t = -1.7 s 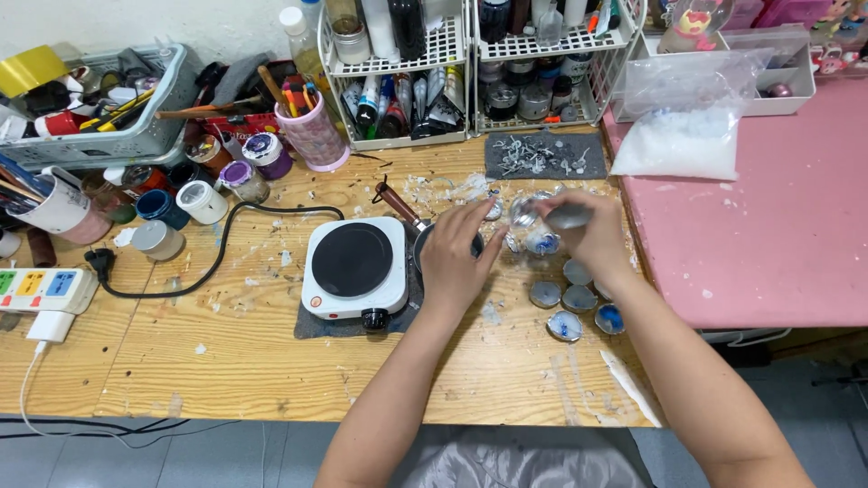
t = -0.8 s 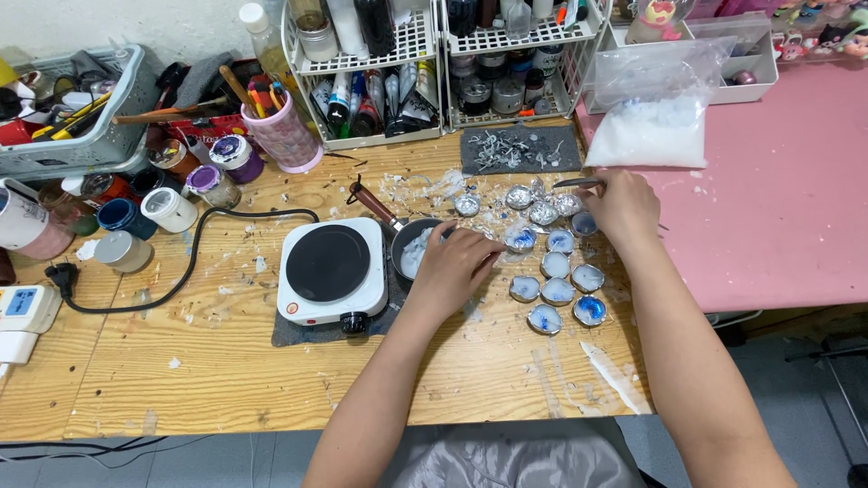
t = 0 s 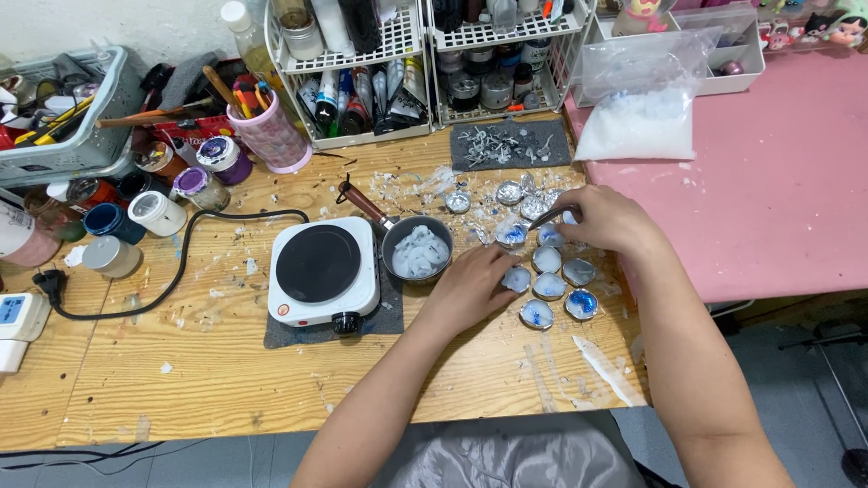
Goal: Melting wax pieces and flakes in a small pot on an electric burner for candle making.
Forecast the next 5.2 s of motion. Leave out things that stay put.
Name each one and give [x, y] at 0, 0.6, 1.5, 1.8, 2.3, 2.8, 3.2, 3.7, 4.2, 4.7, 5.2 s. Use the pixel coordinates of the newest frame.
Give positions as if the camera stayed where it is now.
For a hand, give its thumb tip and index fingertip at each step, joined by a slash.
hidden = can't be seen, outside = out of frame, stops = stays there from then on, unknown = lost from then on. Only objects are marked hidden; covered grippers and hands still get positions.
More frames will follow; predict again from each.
metal spoon: [551, 216] [529, 228] [498, 257] [488, 261] [486, 263] [488, 260] [490, 258] [495, 246] [491, 248] [520, 227] [566, 224]
foil tealight cup: [515, 278] [478, 228] [472, 229] [473, 235] [476, 236] [475, 232] [472, 231] [474, 228] [473, 228] [458, 222] [434, 212]
pale blue wax disc: [515, 278] [478, 228] [475, 235] [473, 237] [476, 236] [475, 232] [472, 231] [474, 228] [473, 228] [458, 222] [434, 212]
left hand: [515, 297]/[517, 258] [485, 247]/[482, 202] [465, 236]/[463, 214] [464, 234]/[460, 218] [468, 234]/[464, 219] [469, 239]/[464, 225] [464, 231]/[461, 224] [470, 235]/[465, 222] [466, 234]/[464, 219] [439, 213]/[470, 206] [409, 207]/[445, 194]
right hand: [563, 235]/[558, 214] [503, 233]/[493, 215] [480, 233]/[481, 216] [488, 234]/[477, 219] [486, 236]/[479, 218] [483, 227]/[485, 217] [480, 225]/[483, 215] [487, 224]/[486, 221] [488, 230]/[487, 219] [504, 216]/[486, 232] [585, 202]/[529, 210]

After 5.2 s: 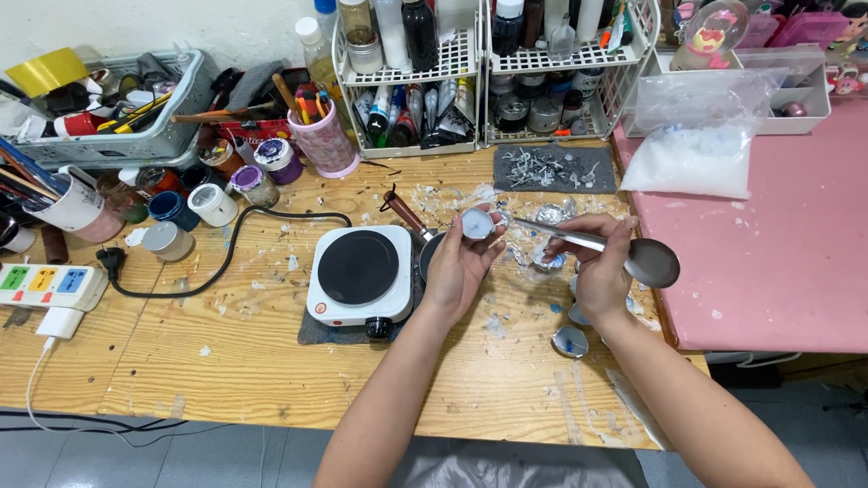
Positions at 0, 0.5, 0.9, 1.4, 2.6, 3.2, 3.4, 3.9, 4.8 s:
metal spoon: [608, 247] [568, 241] [539, 259] [533, 276] [568, 240] [530, 273] [527, 275] [541, 263] [541, 269]
foil tealight cup: [476, 224] [492, 225] [512, 237] [511, 245] [501, 233] [510, 243] stops
pale blue wax disc: [476, 224] [492, 225] [512, 237] hidden [501, 233] [510, 243] stops
left hand: [452, 216]/[487, 207] [469, 224]/[498, 223] [501, 242]/[509, 217] [507, 252]/[511, 237] [517, 252]/[500, 213] [507, 248]/[509, 222] [503, 244]/[505, 228] [501, 240]/[506, 225] [499, 237]/[515, 223]
right hand: [630, 226]/[570, 229] [547, 226]/[534, 256] [525, 248]/[523, 251] [521, 252]/[523, 264] [526, 236]/[518, 227] [521, 242]/[526, 232] [518, 245]/[521, 232] [521, 248]/[518, 238] [519, 256]/[523, 228]

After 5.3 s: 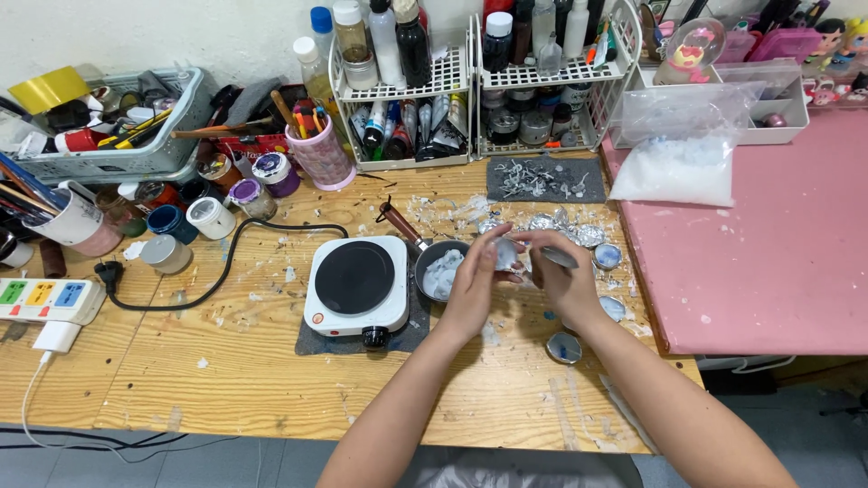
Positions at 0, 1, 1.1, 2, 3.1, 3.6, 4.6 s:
metal spoon: [556, 256] [542, 300] [542, 300] [578, 245] [589, 227] [588, 230] [560, 259]
foil tealight cup: [503, 252] [477, 234] [479, 233] [483, 240] [482, 243] [488, 232] [507, 245]
pale blue wax disc: [503, 252] [477, 234] [479, 233] [483, 240] [482, 245] [488, 234] [507, 246]
left hand: [491, 246]/[512, 228] [469, 233]/[478, 216] [474, 235]/[486, 220] [478, 240]/[485, 222] [465, 234]/[493, 242] [479, 238]/[492, 224] [508, 257]/[503, 229]
right hand: [530, 248]/[518, 244] [510, 268]/[501, 245] [509, 269]/[500, 247] [541, 235]/[529, 236] [567, 221]/[548, 225] [574, 212]/[564, 238] [520, 257]/[524, 242]

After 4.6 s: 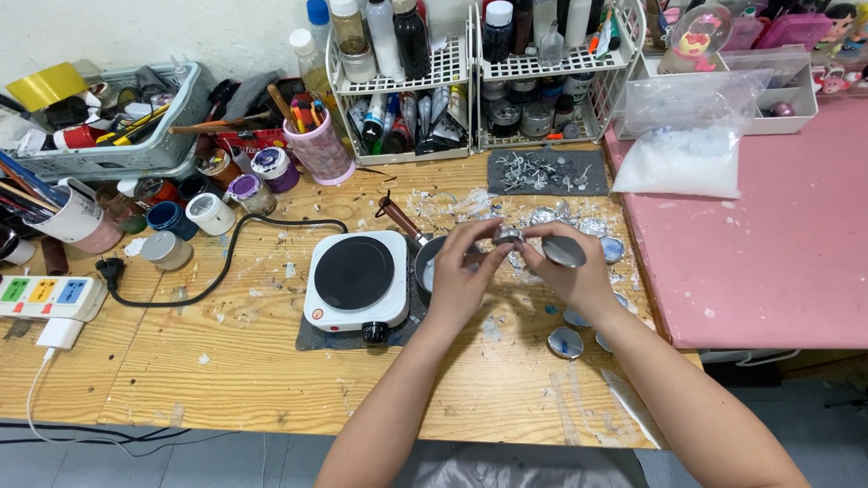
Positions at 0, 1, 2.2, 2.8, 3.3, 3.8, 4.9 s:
metal spoon: [562, 251] [552, 234] [555, 235] [566, 219] [522, 248] [570, 213] [528, 219]
foil tealight cup: [507, 237] [503, 248] [516, 242] [507, 240] [504, 245] [473, 229] [530, 259]
pale blue wax disc: [507, 239] [503, 248] [516, 242] [507, 240] [517, 232] [527, 225] [445, 274]
left hand: [509, 250]/[503, 221] [489, 239]/[494, 234] [500, 247]/[503, 241] [507, 253]/[503, 251] [507, 260]/[501, 253] [462, 232]/[471, 236] [530, 275]/[524, 271]
right hand: [521, 250]/[524, 234] [517, 253]/[515, 243] [534, 236]/[528, 243] [540, 227]/[526, 229] [520, 259]/[516, 239] [546, 220]/[547, 230] [531, 227]/[518, 210]

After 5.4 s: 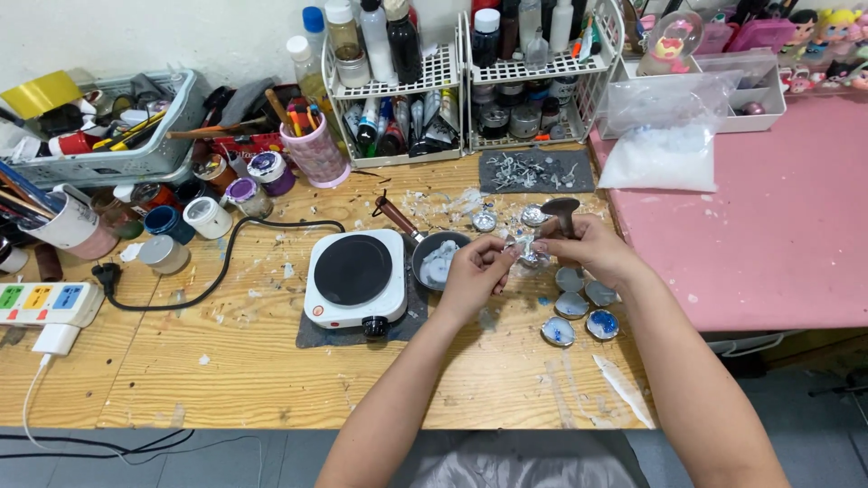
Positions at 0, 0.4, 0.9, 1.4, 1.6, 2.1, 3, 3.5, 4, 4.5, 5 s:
metal spoon: [564, 220] [556, 216] [550, 218] [541, 226] [540, 229] [614, 198] [595, 197] [552, 223] [520, 239] [523, 233] [515, 231]
foil tealight cup: [523, 247] [517, 245] [517, 247] [518, 255] [520, 254] [600, 201] [598, 205] [594, 194] stops
foil tealight with blue-spotted wax: [557, 331] [557, 331] [557, 331] [557, 331] [557, 331] [557, 331] [534, 279] [519, 239] [511, 249] stops
left hand: [515, 253]/[514, 258] [518, 256]/[513, 240] [526, 264]/[516, 242] [522, 269]/[509, 245] [523, 270]/[510, 242] [536, 276]/[532, 260] [546, 299]/[539, 264] [524, 259]/[502, 220] [504, 256]/[505, 243] [498, 244]/[499, 239] [502, 251]/[502, 237]
right hand: [539, 245]/[538, 240] [533, 244]/[537, 245] [537, 240]/[528, 239] [525, 259]/[519, 244] [526, 258]/[519, 247] [594, 203]/[600, 198] [587, 216]/[587, 204] [534, 239]/[530, 233] [540, 250]/[526, 238] [521, 248]/[517, 235] [527, 246]/[516, 241]

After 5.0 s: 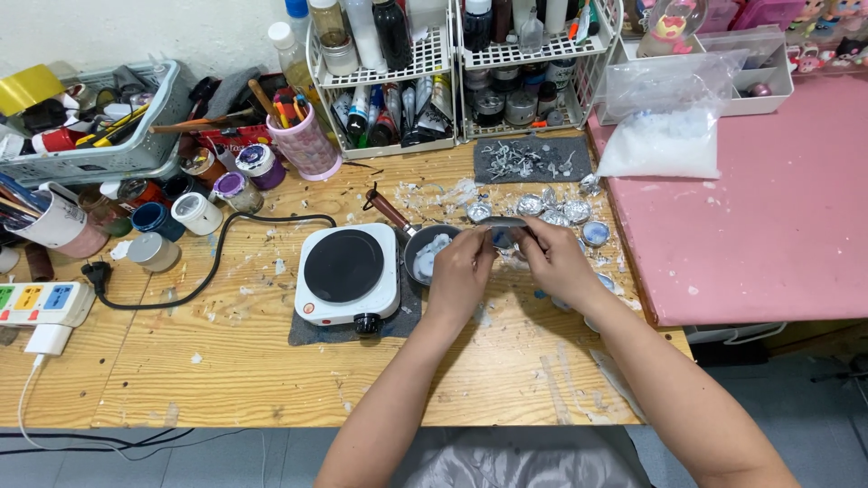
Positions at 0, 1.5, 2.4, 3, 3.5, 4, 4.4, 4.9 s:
metal spoon: [507, 224] [554, 210] [528, 281] [538, 254] [559, 232] [536, 259] [566, 231] [564, 226]
foil tealight with blue-spotted wax: [502, 239] [486, 231] [471, 227] [467, 234] [473, 237] [462, 235] stops
left hand: [494, 245]/[494, 230] [477, 224]/[494, 215] [460, 224]/[480, 212] [459, 228]/[474, 220] [465, 225]/[484, 236] [465, 234]/[464, 223] [458, 232]/[470, 225] [454, 226]/[478, 225]
right hand: [519, 239]/[509, 234] [542, 217]/[534, 230] [505, 256]/[499, 240] [512, 241]/[505, 238] [534, 224]/[517, 225] [514, 248]/[506, 245] [545, 221]/[528, 227] [544, 217]/[531, 226]

